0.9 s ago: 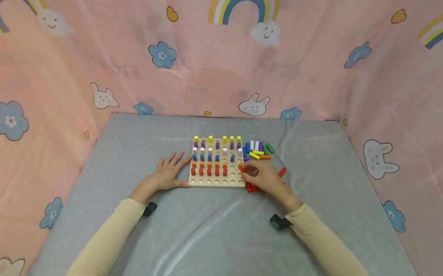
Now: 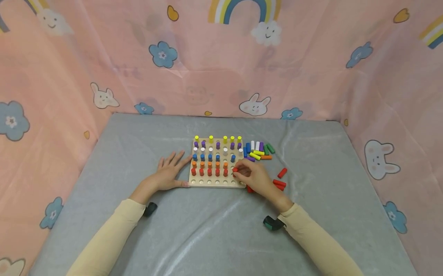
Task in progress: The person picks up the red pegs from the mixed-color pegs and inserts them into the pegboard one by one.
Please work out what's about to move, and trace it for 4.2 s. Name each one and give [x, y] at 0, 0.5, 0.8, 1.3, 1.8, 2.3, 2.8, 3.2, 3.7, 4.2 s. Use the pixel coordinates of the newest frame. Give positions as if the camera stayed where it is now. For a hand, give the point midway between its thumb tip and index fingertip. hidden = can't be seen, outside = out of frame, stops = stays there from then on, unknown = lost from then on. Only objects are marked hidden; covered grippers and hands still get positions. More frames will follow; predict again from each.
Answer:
right hand: [240, 171] [239, 171] [239, 171] [238, 171] [239, 172] [248, 169] [266, 167] [280, 169] [283, 173] [284, 173]

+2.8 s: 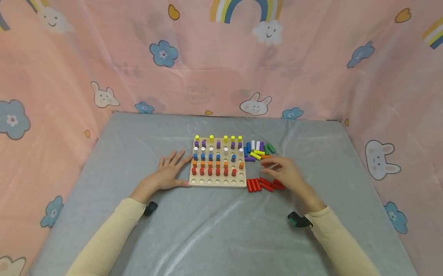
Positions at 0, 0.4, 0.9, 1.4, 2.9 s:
red peg: [283, 173] [283, 173] [283, 173] [283, 172] [270, 170]
right hand: [267, 167] [281, 169] [284, 173] [284, 173] [272, 172]

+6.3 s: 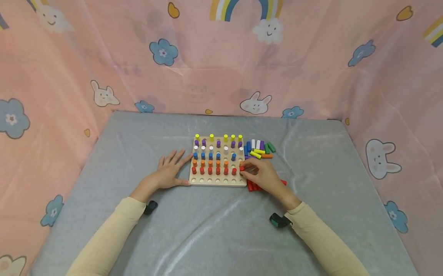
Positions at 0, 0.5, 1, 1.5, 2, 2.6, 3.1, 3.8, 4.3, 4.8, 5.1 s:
right hand: [247, 170] [247, 170] [248, 170] [248, 171] [251, 170] [263, 169] [276, 172] [285, 179] [283, 179] stops

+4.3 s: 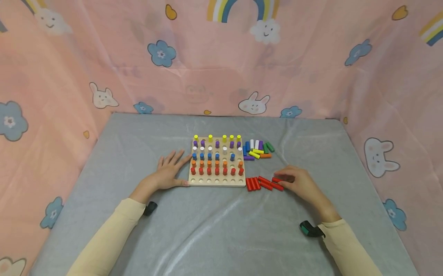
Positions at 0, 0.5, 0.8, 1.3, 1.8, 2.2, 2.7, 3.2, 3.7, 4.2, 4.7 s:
red peg: [278, 180] [277, 179] [278, 178] [276, 173] [271, 172] [258, 174] [244, 180] [233, 182] [219, 181] [208, 179] [197, 177]
right hand: [282, 178] [280, 179] [280, 179] [279, 175] [273, 173] [260, 176] [248, 182] [236, 184] [223, 183] [212, 179] [202, 177]

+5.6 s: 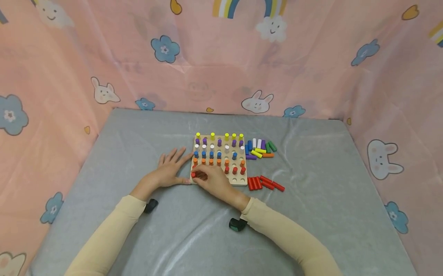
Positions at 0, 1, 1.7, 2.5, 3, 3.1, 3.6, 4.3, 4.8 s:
right hand: [198, 175] [198, 175] [199, 175] [216, 171] [237, 169] [241, 169] [259, 169] [268, 173] [269, 177]

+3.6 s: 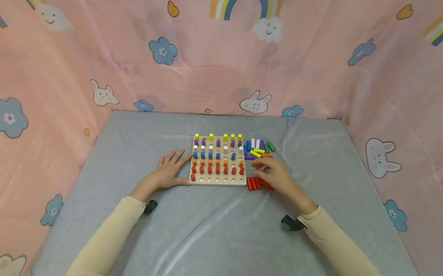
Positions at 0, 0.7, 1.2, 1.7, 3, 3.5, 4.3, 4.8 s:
red peg: [265, 179] [265, 179] [264, 179] [264, 178] [264, 175] [257, 175] [245, 178] [237, 179]
right hand: [257, 169] [267, 173] [268, 177] [266, 178] [266, 176] [260, 177] [248, 180] [241, 181]

